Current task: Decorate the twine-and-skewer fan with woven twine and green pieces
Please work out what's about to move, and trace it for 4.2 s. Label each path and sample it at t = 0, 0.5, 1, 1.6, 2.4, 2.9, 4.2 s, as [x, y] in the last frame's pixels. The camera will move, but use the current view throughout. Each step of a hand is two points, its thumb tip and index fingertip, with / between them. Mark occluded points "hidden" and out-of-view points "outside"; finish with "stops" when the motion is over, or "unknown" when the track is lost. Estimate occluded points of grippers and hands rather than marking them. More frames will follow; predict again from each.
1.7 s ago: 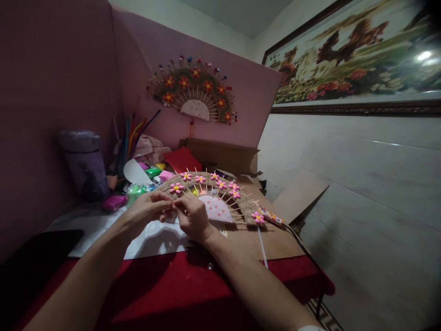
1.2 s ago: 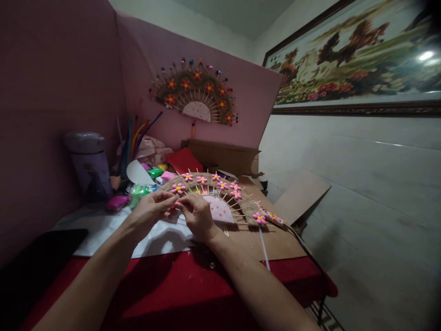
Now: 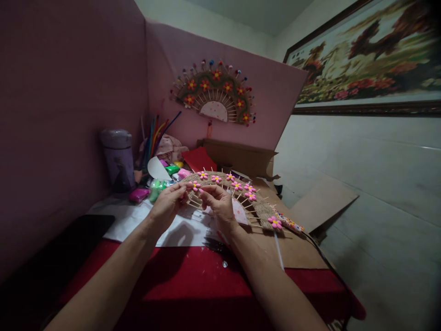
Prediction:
left hand: [193, 188]/[194, 187] [198, 190]/[195, 203] [197, 190]/[198, 193] [199, 198]/[201, 191] [197, 197]/[196, 190] [201, 194]/[197, 206] [200, 192]/[190, 207]
right hand: [202, 191]/[202, 190] [196, 197]/[197, 194] [201, 194]/[199, 196] [195, 198]/[197, 201] [204, 189]/[203, 198] [201, 191]/[198, 194] [198, 195]/[198, 195]

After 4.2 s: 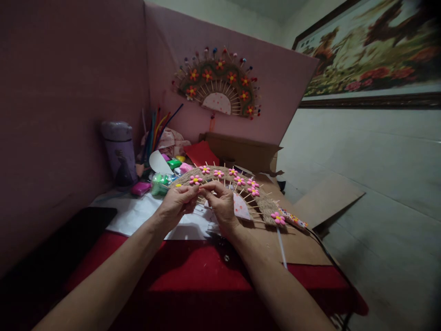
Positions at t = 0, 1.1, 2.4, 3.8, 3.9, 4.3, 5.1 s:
left hand: [202, 185]/[191, 201] [203, 191]/[200, 187] [202, 188]/[192, 196] stops

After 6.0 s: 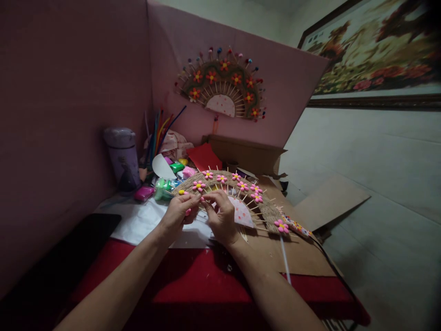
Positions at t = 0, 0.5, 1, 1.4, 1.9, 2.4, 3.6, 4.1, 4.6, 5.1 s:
pink clay lump: [188, 212] hidden hidden hidden [175, 208] [174, 210] hidden [184, 203] [198, 199] [198, 201]
small pink clay petal: [202, 197] [202, 193] [187, 187] [185, 194] [185, 194] [185, 194] [185, 194] hidden hidden hidden
left hand: [204, 194]/[195, 206] [179, 184]/[176, 189] [175, 193]/[167, 194] [177, 197]/[175, 194] [181, 197]/[179, 192] [182, 200]/[181, 190] [166, 192]/[161, 187] [186, 183]/[191, 179] [200, 194]/[197, 195] [202, 197]/[197, 197]
right hand: [204, 200]/[202, 200] [204, 194]/[203, 195] [187, 187]/[188, 188] [184, 190]/[186, 189] [184, 191]/[185, 190] [185, 194]/[185, 193] [196, 187]/[188, 183] [184, 206]/[185, 205] [200, 200]/[196, 199] [200, 200]/[198, 201]

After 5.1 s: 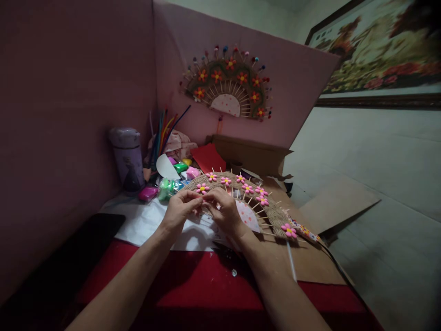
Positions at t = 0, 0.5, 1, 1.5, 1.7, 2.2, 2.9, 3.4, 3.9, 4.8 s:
pink clay lump: [203, 203] [201, 207] hidden hidden hidden hidden hidden [195, 211] [194, 203] [198, 204]
small pink clay petal: hidden hidden [210, 190] [204, 195] [206, 199] [203, 201] [205, 197] [205, 197] [212, 192] [205, 194]
left hand: [207, 199]/[201, 199] [206, 203]/[198, 202] [206, 198]/[205, 197] [204, 191]/[202, 202] [208, 195]/[202, 205] [206, 194]/[200, 205] [209, 198]/[202, 205] [208, 194]/[202, 203] [199, 190]/[200, 193] [201, 195]/[203, 192]
right hand: [205, 202]/[203, 203] [202, 206]/[204, 208] [215, 192]/[215, 192] [206, 200]/[208, 198] [203, 202]/[206, 198] [202, 203]/[202, 201] [208, 199]/[205, 201] [208, 202]/[205, 201] [213, 195]/[211, 196] [203, 206]/[200, 207]

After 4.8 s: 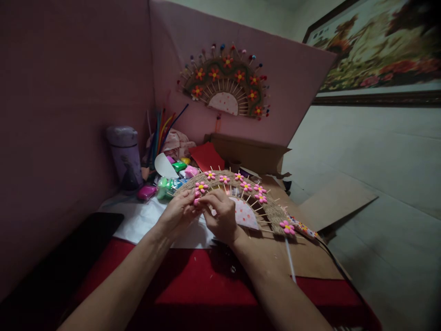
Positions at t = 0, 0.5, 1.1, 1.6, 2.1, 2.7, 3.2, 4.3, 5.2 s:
pink clay lump: [196, 201] [190, 207] [189, 210] [187, 212] hidden hidden hidden [189, 209] [188, 212]
left hand: [199, 193]/[201, 190] [201, 191]/[198, 198] [202, 189]/[198, 200] [203, 192]/[200, 202] [204, 193]/[197, 203] [204, 193]/[197, 202] [205, 193]/[195, 204] [202, 190]/[198, 200] [204, 192]/[195, 203]
right hand: [201, 203]/[198, 204] [205, 198]/[200, 193] [206, 198]/[200, 195] [203, 198]/[201, 194] [205, 199]/[199, 195] [204, 198]/[200, 195] [204, 198]/[201, 195] stops

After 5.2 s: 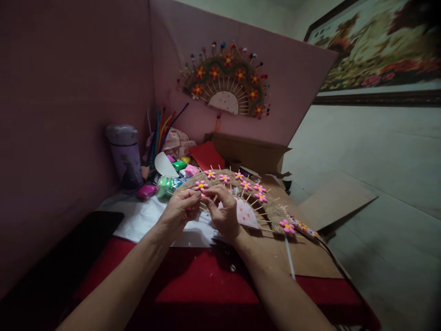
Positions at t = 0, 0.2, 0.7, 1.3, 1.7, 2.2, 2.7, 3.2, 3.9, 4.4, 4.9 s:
right hand: [205, 197]/[203, 196] [205, 197]/[204, 197] [207, 196]/[203, 194] [204, 197]/[203, 195] [205, 196]/[202, 195] [204, 197]/[204, 196] [204, 196]/[204, 197] [204, 197]/[204, 196] [206, 196]/[204, 198] [205, 197]/[204, 195] [206, 195]/[207, 188]

